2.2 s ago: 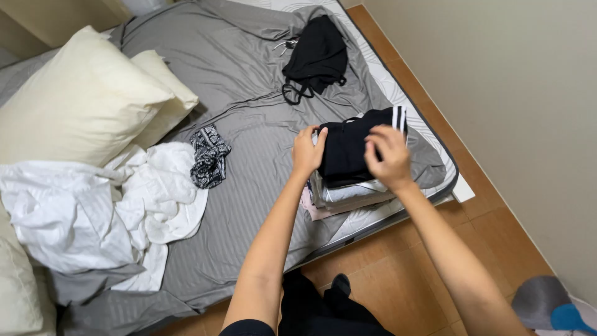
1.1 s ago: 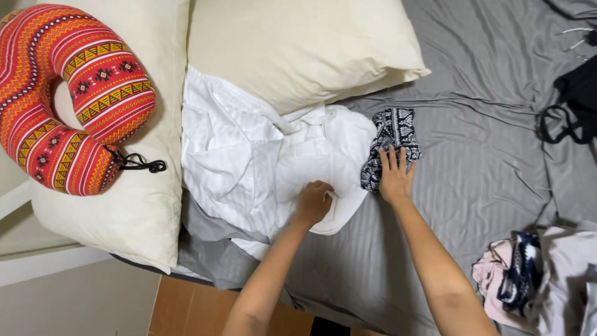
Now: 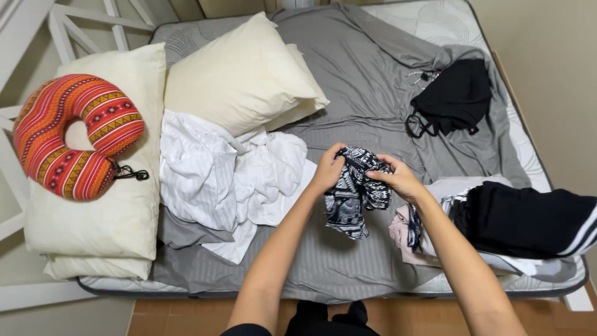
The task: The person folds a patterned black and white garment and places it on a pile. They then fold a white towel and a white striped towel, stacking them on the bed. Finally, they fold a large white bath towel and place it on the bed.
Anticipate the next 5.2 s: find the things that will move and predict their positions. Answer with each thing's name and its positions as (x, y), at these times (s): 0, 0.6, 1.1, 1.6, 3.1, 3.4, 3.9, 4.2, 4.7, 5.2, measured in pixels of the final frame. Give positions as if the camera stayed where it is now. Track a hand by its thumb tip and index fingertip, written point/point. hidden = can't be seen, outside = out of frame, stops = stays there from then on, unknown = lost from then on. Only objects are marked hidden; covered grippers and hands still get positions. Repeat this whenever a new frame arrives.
black and white patterned shorts: (354, 189) (363, 198) (304, 184) (287, 168) (337, 186) (345, 193) (348, 139) (333, 152) (325, 211) (321, 205)
left hand: (341, 158)/(346, 152) (361, 162)/(361, 153) (269, 116)/(274, 115) (276, 128)/(274, 125) (307, 166)/(313, 155) (323, 172)/(328, 164) (314, 134)/(321, 129) (312, 178)/(317, 176) (297, 232)/(304, 226) (299, 213)/(280, 212)
right hand: (369, 174)/(368, 159) (368, 157)/(372, 133) (350, 171)/(345, 169) (310, 140)/(318, 144) (357, 179)/(363, 169) (363, 184)/(361, 157) (378, 137)/(374, 128) (365, 183)/(360, 175) (341, 230)/(344, 226) (335, 211)/(359, 206)

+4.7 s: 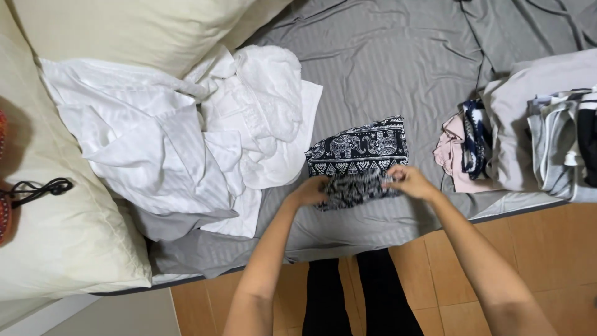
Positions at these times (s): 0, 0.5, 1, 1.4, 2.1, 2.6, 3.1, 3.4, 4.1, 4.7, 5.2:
black and white patterned shorts: (358, 162) (351, 155) (338, 157) (352, 151) (475, 112) outside outside outside outside outside (595, 158)
left hand: (325, 197)/(331, 185) (322, 169)/(297, 173) (320, 165)/(321, 165) (358, 157)/(355, 151) (439, 90)/(470, 86) outside outside/(592, 97) outside/(583, 94) outside/(579, 96) outside/(581, 102) (588, 136)/(568, 97)
right hand: (384, 186)/(387, 179) (371, 161)/(405, 148) (334, 189)/(333, 162) (379, 176)/(391, 164) (555, 114)/(550, 71) outside outside outside outside outside outside

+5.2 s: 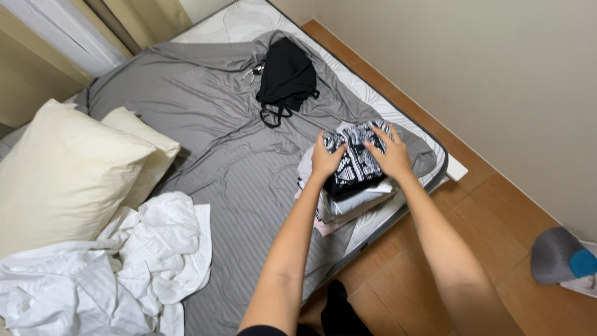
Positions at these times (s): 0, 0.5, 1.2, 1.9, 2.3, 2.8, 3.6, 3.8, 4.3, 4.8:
black and white patterned shorts: (355, 155) (354, 153) (356, 166) (355, 146) (349, 127) (342, 124) (335, 127) (329, 122) (307, 115) (242, 155)
folded black garment with white stripes: (353, 190) (353, 190) (350, 184) (348, 178) (338, 154) (376, 109) (374, 109) (369, 104) (343, 96) (260, 135)
left hand: (345, 146)/(326, 132) (344, 145)/(317, 128) (345, 155)/(314, 133) (340, 137)/(332, 134) (335, 119)/(329, 121) (325, 116)/(320, 119) (320, 123)/(321, 126) (317, 119)/(321, 124) (294, 113)/(300, 120) (233, 157)/(237, 161)
right hand: (365, 146)/(373, 128) (364, 145)/(372, 120) (370, 152)/(388, 116) (366, 147)/(383, 128) (362, 126)/(378, 111) (407, 137)/(395, 144) (387, 127)/(365, 124) (382, 122)/(362, 121) (360, 113)/(343, 113) (291, 147)/(276, 151)

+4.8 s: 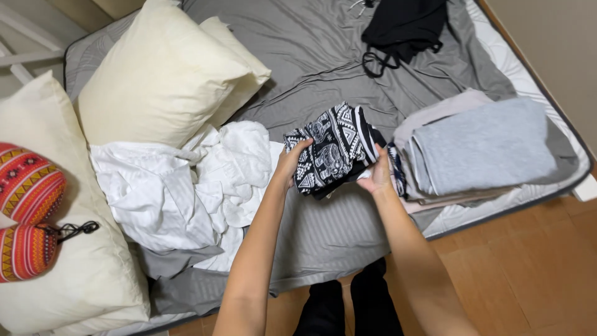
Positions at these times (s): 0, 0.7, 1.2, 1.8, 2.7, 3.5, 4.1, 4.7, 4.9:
black and white patterned shorts: (328, 147) (340, 154) (332, 154) (327, 164) (352, 213) stops
folded black garment with white stripes: (367, 140) (349, 135) (308, 167) (292, 178) outside stops
white striped towel: (149, 196) (149, 196) (149, 196) (149, 196) (149, 196) (242, 198) (265, 139) (256, 208) (250, 212)
left hand: (310, 138)/(311, 140) (330, 155)/(319, 152) (326, 159)/(317, 155) (307, 168)/(300, 167) (189, 225)/(187, 217) (215, 233)/(211, 223) (177, 215)/(139, 209) (250, 225)/(252, 201) (261, 235)/(255, 218)
right hand: (376, 142)/(355, 139) (373, 148)/(358, 142) (341, 153)/(357, 141) (317, 168)/(328, 149) (194, 200)/(185, 186) (292, 207)/(300, 202) (310, 165)/(341, 152) (255, 219)/(246, 206) (249, 217)/(248, 207)

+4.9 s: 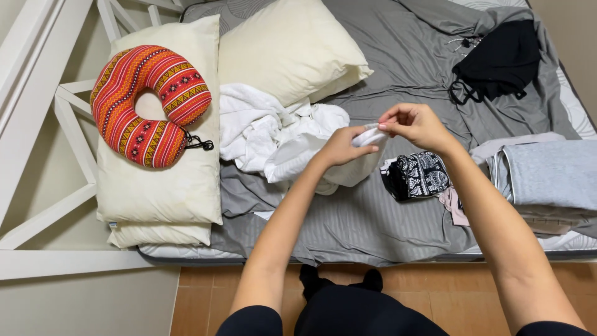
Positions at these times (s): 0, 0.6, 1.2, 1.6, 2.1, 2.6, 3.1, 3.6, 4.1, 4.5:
white striped towel: (331, 161) (362, 155) (384, 137) (350, 152) (341, 162) (356, 162) (358, 161) (363, 153) (355, 173) (386, 68)
left hand: (376, 152)/(368, 143) (351, 126)/(340, 139) (324, 156)/(315, 151) (279, 155)/(257, 116) (245, 137)/(245, 139) (274, 141)/(255, 144) (252, 132)/(252, 131) (259, 127)/(257, 128) (265, 139)/(267, 137) (264, 51)/(244, 15)
right hand: (384, 126)/(381, 122) (406, 113)/(404, 122) (487, 70)/(477, 76) (437, 141)/(436, 141) (425, 158)/(429, 154) (445, 136)/(459, 136) (468, 125)/(476, 129) (506, 98)/(501, 96) (470, 133)/(470, 131) (568, 24)/outside

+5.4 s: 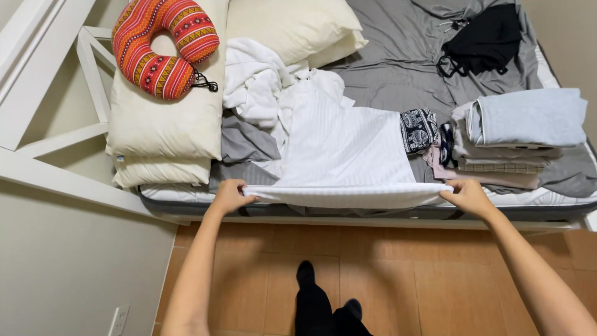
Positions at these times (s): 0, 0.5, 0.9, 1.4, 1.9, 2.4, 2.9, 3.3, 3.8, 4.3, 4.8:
black and white patterned shorts: (418, 130) (418, 130) (418, 130) (418, 130) (412, 82) (425, 67) (423, 36) (424, 34) (449, 42) (450, 47) (477, 43)
folded black garment with white stripes: hidden hidden hidden hidden hidden (417, 121) (419, 97) (434, 75) (469, 66) (446, 88) (454, 83)
white striped towel: (345, 159) (348, 128) (351, 113) (346, 97) stops
left hand: (257, 197)/(243, 193) (263, 142)/(257, 140) (286, 108)/(286, 103) (304, 110)/(304, 102) (401, 138)/(405, 127) (396, 132)/(399, 111) (394, 115)/(397, 93) (393, 110)/(396, 89) (385, 119)/(390, 124) (405, 95)/(409, 110) (451, 88)/(446, 88)
right hand: (441, 193)/(443, 196) (445, 122)/(451, 111) (427, 95)/(437, 89) (435, 129)/(441, 127) (404, 159)/(399, 160) (396, 138)/(396, 137) (397, 122)/(403, 118) (425, 99)/(431, 95) (457, 86)/(452, 87) (441, 109)/(435, 112) (461, 112)/(462, 118)

